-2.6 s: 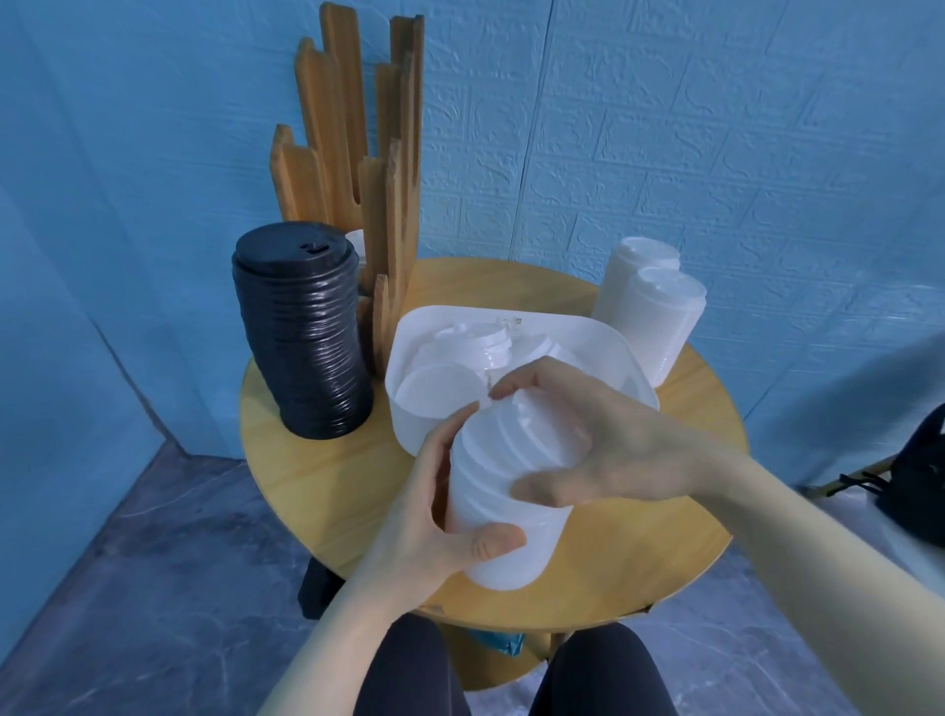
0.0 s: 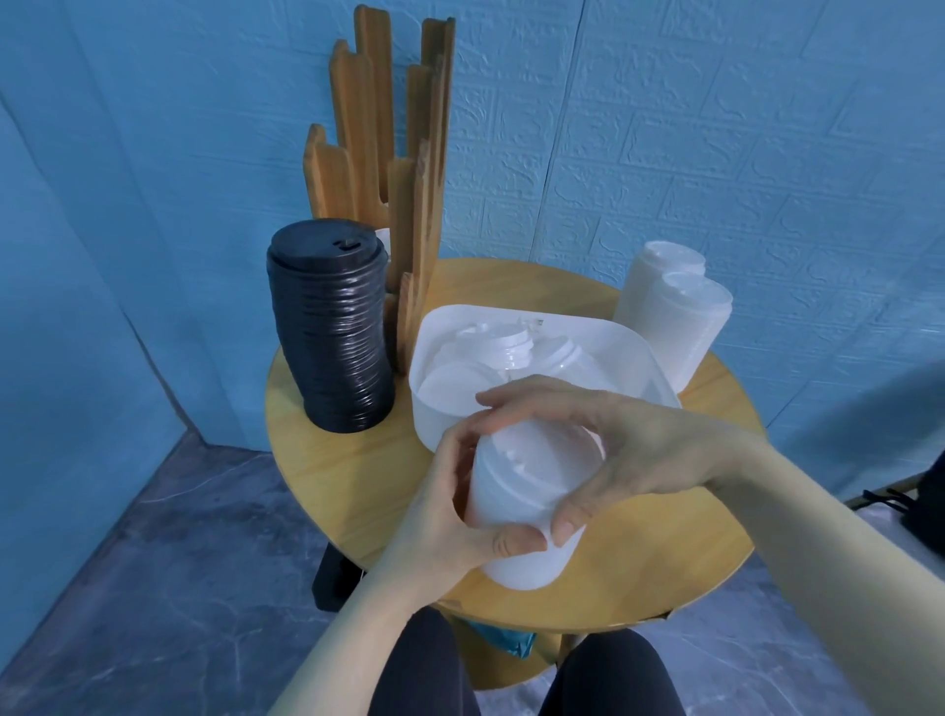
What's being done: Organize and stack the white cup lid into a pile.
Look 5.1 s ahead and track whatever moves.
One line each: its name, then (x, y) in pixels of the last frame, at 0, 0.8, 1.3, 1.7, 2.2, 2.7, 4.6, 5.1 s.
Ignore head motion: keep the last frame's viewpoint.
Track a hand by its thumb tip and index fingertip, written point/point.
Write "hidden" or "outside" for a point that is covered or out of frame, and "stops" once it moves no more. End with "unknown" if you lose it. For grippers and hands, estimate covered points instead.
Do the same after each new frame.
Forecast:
stack of white cup lids: (527, 514) (524, 516) (523, 501) (523, 500) (524, 500) (520, 509) (524, 488) (525, 487)
white cup lid: hidden hidden (558, 374) (558, 368) (582, 379) (545, 448) (529, 446) hidden
white cup lid: hidden hidden hidden hidden hidden hidden (594, 358) (576, 383)
left hand: (556, 546)/(509, 418) (555, 531)/(501, 410) (545, 523)/(508, 402) unknown
right hand: (546, 550)/(474, 446) (499, 506)/(482, 417) (555, 355)/(546, 338) (533, 379)/(548, 332) (601, 436)/(585, 351) (571, 496)/(539, 418) (597, 368)/(596, 343) unknown

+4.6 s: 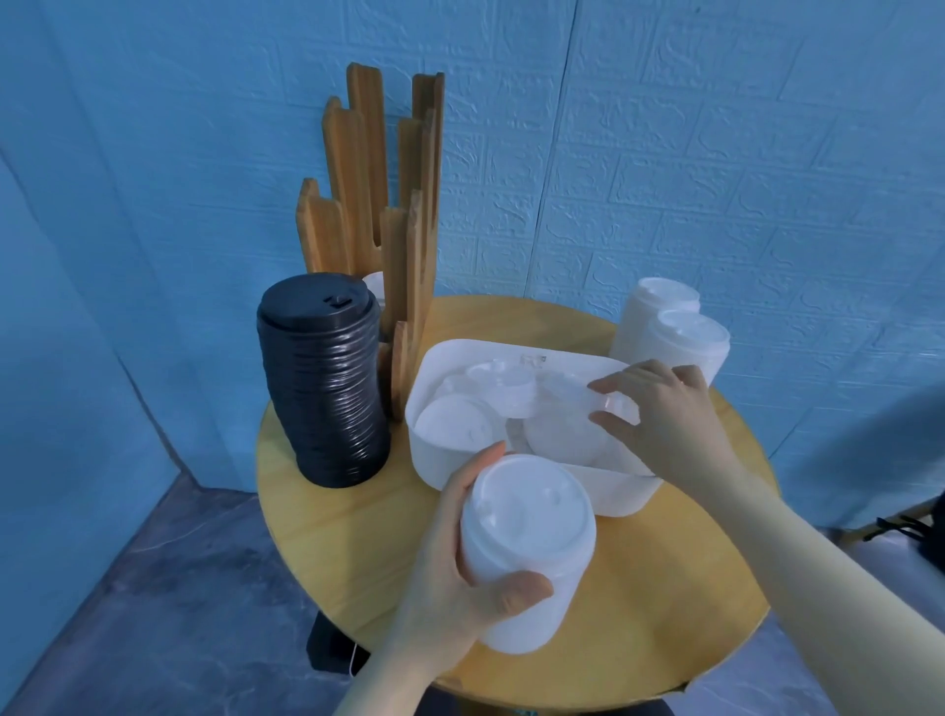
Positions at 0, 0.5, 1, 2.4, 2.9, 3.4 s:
stack of white cup lids: (526, 555) (527, 555) (528, 555) hidden hidden (495, 513)
white cup lid: (594, 402) (576, 435) (543, 497) hidden hidden (499, 465)
white cup lid: (502, 384) (502, 384) (502, 384) (502, 384) (502, 384) (537, 378)
white plastic tub: (536, 425) (536, 425) (536, 425) (530, 402) stops

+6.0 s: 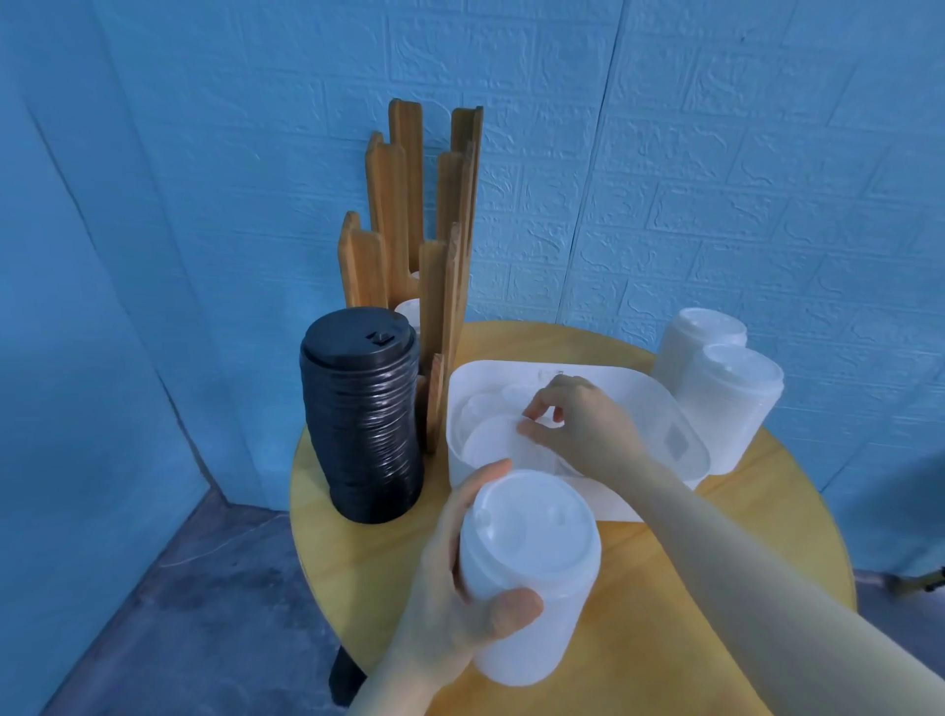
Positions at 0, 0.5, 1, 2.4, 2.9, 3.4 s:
white cup lid: (506, 444) (567, 444) (573, 465) hidden hidden (535, 507)
right hand: (519, 420)/(524, 417) (577, 406)/(577, 403) (587, 490)/(605, 474) unknown

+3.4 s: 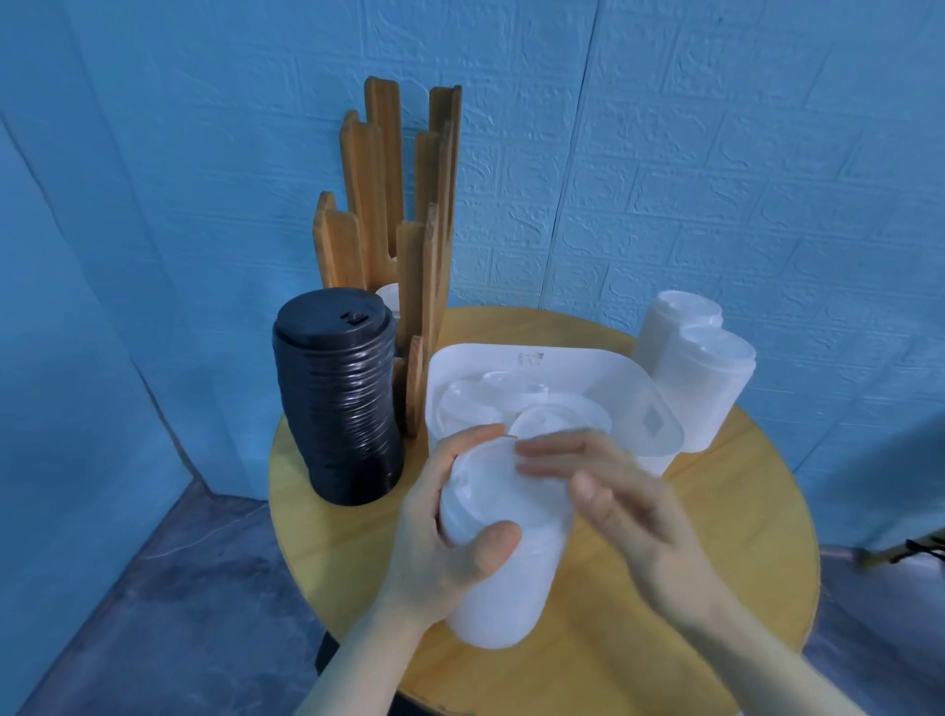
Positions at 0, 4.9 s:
left hand: (521, 508)/(498, 424) (530, 532)/(506, 433)
right hand: (566, 475)/(515, 470) (519, 436)/(516, 392)

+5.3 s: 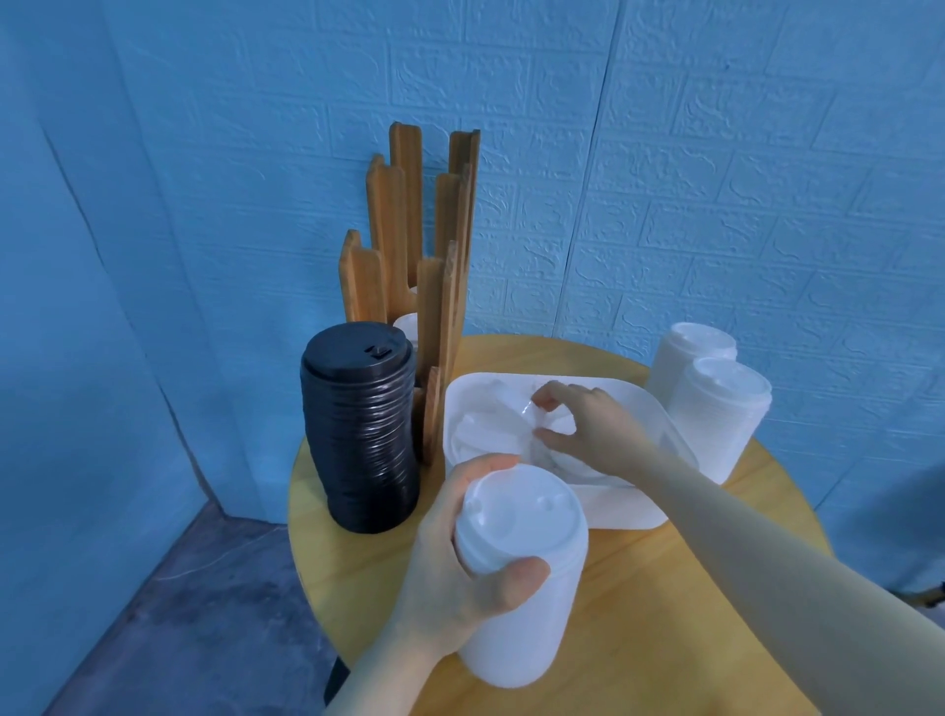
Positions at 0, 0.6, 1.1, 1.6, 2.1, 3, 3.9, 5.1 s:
white cup lid: (555, 433) (527, 468) (542, 501) (527, 506) (527, 512) (524, 507) (522, 505) hidden
white cup lid: hidden hidden (581, 444) (581, 444) (581, 444) (581, 444) (594, 387) (532, 496)
left hand: (557, 551)/(505, 467) (563, 554)/(499, 442) (563, 563)/(512, 442) (572, 611)/(491, 432) (577, 603)/(511, 453) (555, 523)/(514, 457) (564, 538)/(511, 449) unknown
right hand: (537, 429)/(536, 404) (553, 517)/(527, 464) (561, 535)/(524, 481) (528, 573)/(508, 499) (520, 557)/(517, 501) (602, 467)/(588, 445) (634, 389)/(622, 377) (568, 530)/(513, 466)

